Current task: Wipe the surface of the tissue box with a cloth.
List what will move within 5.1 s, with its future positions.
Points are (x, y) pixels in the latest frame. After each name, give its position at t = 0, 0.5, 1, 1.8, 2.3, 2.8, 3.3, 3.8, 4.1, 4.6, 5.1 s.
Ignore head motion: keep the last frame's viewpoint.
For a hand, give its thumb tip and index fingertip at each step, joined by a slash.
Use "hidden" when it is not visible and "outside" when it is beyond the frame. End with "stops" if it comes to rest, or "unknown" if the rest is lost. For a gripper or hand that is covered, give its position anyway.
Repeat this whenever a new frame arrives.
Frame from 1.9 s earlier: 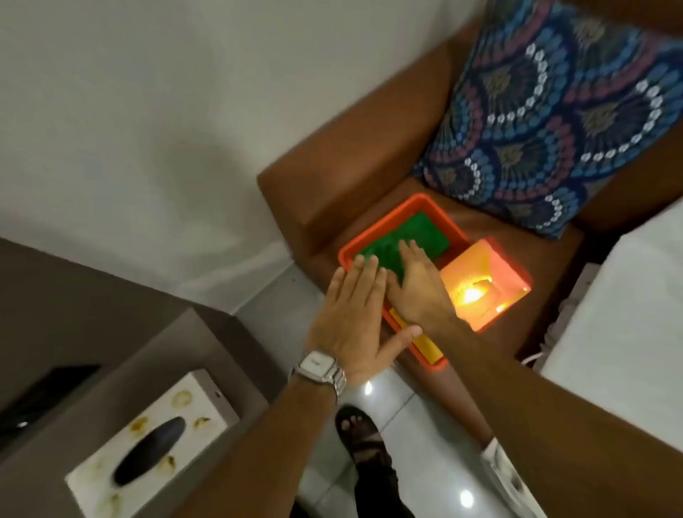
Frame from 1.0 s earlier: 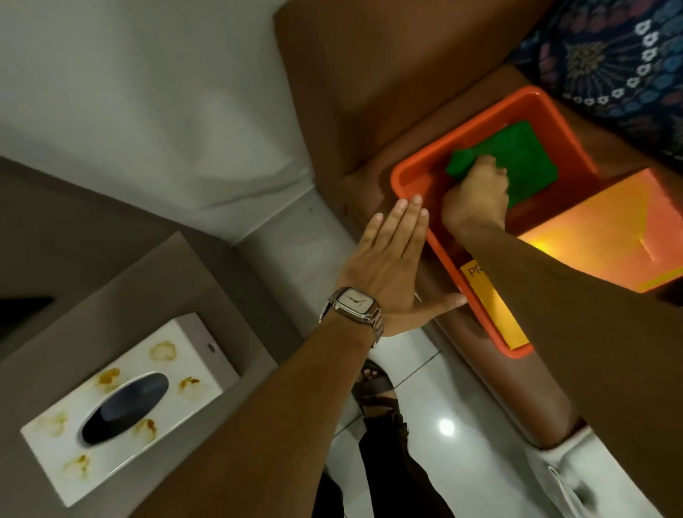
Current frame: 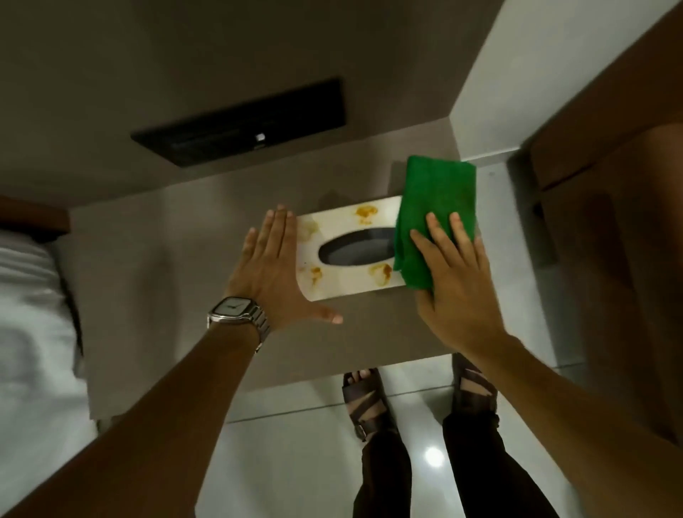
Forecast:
green cloth: (435, 219) (382, 241) (347, 238) (370, 228) (371, 231) (328, 251) (350, 237) (343, 223) (317, 219) (302, 225) (309, 230)
left hand: (343, 317)/(288, 212) (327, 307)/(282, 215) (329, 307)/(283, 217) (329, 307)/(285, 216) (327, 300)/(284, 217) (365, 282)/(301, 216) (399, 238)/(364, 200) (367, 248)/(354, 199) (351, 213)/(323, 176) (356, 220)/(328, 185) (357, 225)/(327, 188)
right hand: (414, 279)/(416, 234) (380, 224)/(413, 186) (351, 240)/(367, 201) (380, 219)/(398, 180) (376, 207)/(394, 168) (384, 202)/(386, 172) (423, 186)/(422, 163) (427, 184)/(427, 161) (424, 186)/(424, 162) stops

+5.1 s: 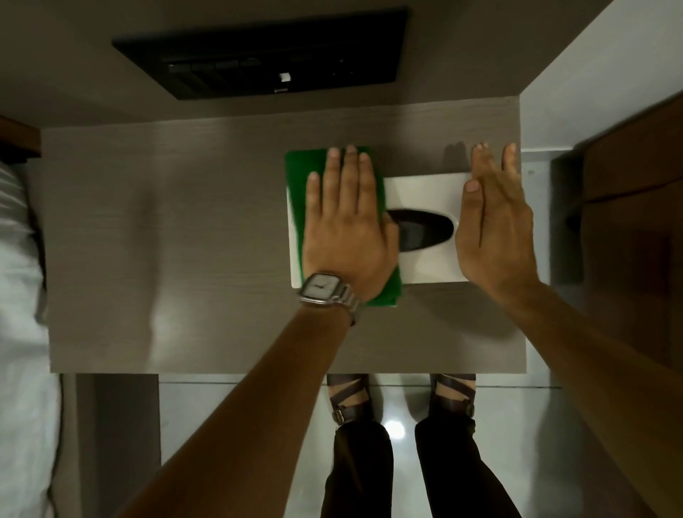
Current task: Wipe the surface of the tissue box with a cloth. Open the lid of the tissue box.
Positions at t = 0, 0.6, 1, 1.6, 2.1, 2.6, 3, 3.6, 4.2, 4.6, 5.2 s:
green cloth: (341, 225) (382, 230) (332, 227) (378, 229) (395, 235) (408, 224) (471, 231) outside outside outside outside
left hand: (386, 212)/(357, 160) (427, 226)/(409, 169) (369, 211)/(338, 160) (425, 218)/(401, 163) (331, 219)/(304, 171) (335, 222)/(307, 174) (332, 222)/(305, 175) (585, 247)/(570, 161) outside outside outside/(672, 145)
right hand: (475, 182)/(483, 148) (469, 183)/(485, 145) (455, 189)/(468, 147) (464, 183)/(472, 147) (349, 211)/(369, 161) (359, 203)/(375, 151) (450, 202)/(468, 155) outside outside outside outside

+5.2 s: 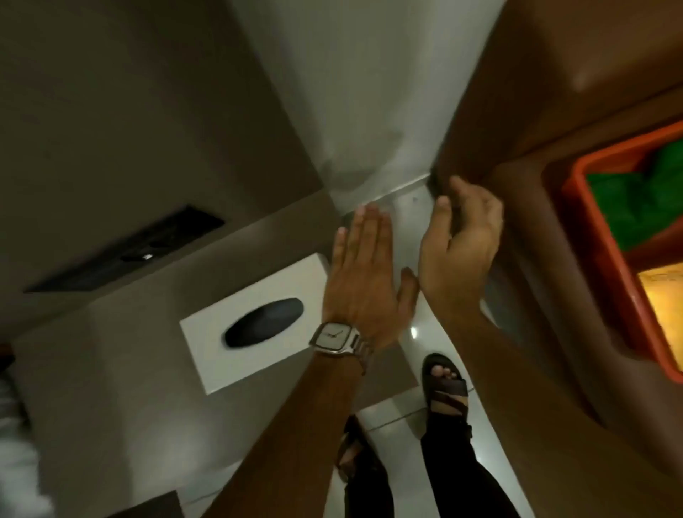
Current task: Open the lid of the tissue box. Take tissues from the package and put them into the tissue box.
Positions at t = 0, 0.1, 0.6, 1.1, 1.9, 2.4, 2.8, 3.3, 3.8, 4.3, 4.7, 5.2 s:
white tissue box lid with oval slot: (264, 323) (264, 323) (273, 316) (279, 315) (286, 301) (311, 360) (333, 380) (318, 363) (297, 351) stops
orange cardboard tissue package: (667, 304) (667, 304) (667, 304) (667, 304) (667, 304) (667, 304) (667, 304) (667, 304) (667, 304) (667, 304) outside (680, 284)
left hand: (409, 269)/(379, 214) (326, 289)/(293, 246) (222, 340)/(219, 350) (227, 336)/(208, 353) (223, 331)/(210, 343) (236, 398)/(214, 402) (265, 414)/(250, 422) (254, 395)/(235, 406) (431, 305)/(400, 281) outside outside outside
right hand: (444, 202)/(451, 182) (376, 237)/(374, 230) (293, 306)/(331, 285) (300, 299)/(333, 284) (300, 293)/(337, 267) (318, 360)/(358, 328) (339, 383)/(373, 359) (325, 368)/(364, 346) (544, 292)/(560, 286) outside outside outside

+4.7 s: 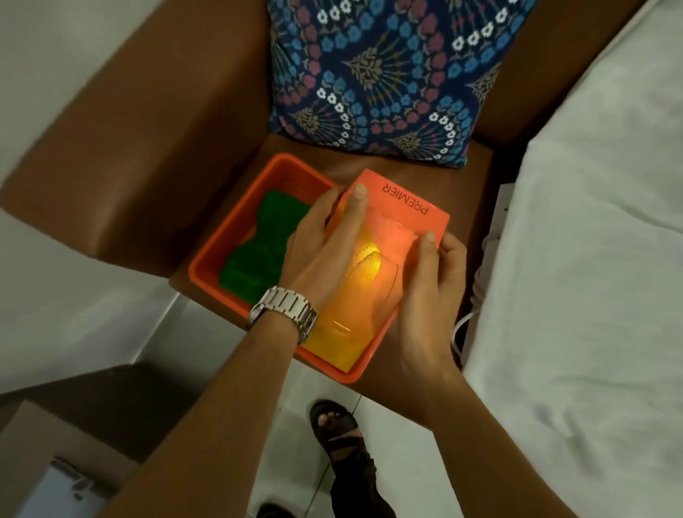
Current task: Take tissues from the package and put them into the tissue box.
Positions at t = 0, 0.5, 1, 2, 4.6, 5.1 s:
orange cardboard tissue package: (368, 267) (346, 288) (349, 281) (366, 290) (115, 514) hidden
stack of white tissues: hidden hidden (354, 276) (371, 279) outside outside
left hand: (357, 180)/(354, 179) (309, 218)/(316, 248) (313, 313)/(355, 220) (353, 234)/(369, 171) outside outside
right hand: (435, 233)/(424, 227) (402, 262)/(391, 258) (371, 298)/(396, 263) (376, 289)/(382, 261) outside outside

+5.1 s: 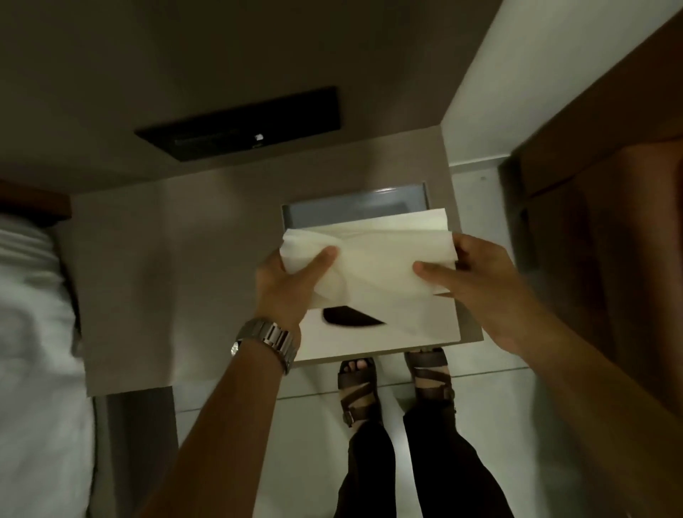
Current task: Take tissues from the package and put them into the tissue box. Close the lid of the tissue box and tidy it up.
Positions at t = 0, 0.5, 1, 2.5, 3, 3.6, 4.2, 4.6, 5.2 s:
white tissue box lid with oval slot: (370, 317) (370, 317) (370, 317) (370, 317) (370, 317) (370, 317) (366, 315) (362, 214) (361, 222)
stack of white tissues: (369, 260) (360, 219) (359, 223) (350, 220) stops
left hand: (333, 251)/(318, 243) (320, 222)/(319, 218) (315, 224)/(295, 220) (311, 216)/(309, 222) (315, 223)/(308, 232) (276, 235)/(282, 271) (277, 296)/(291, 294) (276, 187)/(291, 197) (289, 197)/(300, 206)
right hand: (418, 266)/(423, 237) (402, 217)/(415, 204) (397, 221)/(419, 208) (404, 218)/(416, 213) (410, 196)/(418, 189) (441, 218)/(447, 226) (452, 284)/(444, 281) (455, 180)/(455, 187) (439, 192)/(429, 204)

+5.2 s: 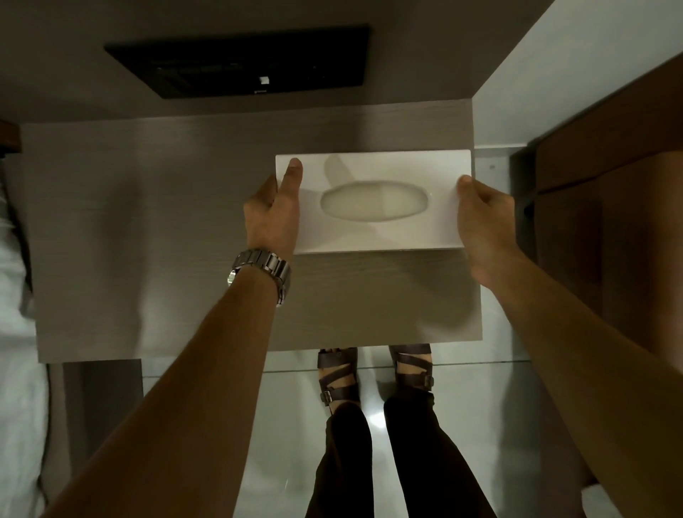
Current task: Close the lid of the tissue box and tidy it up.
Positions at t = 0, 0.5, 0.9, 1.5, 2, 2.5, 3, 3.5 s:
white tissue box lid with oval slot: (375, 201) (369, 191) (368, 183) (362, 193) (372, 208) stops
stack of white tissues: (375, 201) (370, 192) (368, 184) (362, 194) (370, 209) (355, 210) stops
left hand: (294, 161)/(306, 174) (275, 168)/(295, 167) (269, 163)/(287, 162) (272, 179)/(286, 192) (295, 189)/(270, 170) (327, 211)/(285, 174) (339, 221)/(285, 172) (344, 225)/(285, 173)
right hand: (466, 177)/(453, 190) (461, 166)/(444, 179) (460, 158)/(443, 175) (448, 162)/(434, 176) (414, 184)/(417, 173) (370, 203)/(381, 196) (372, 202)/(374, 202) (365, 206)/(373, 196)

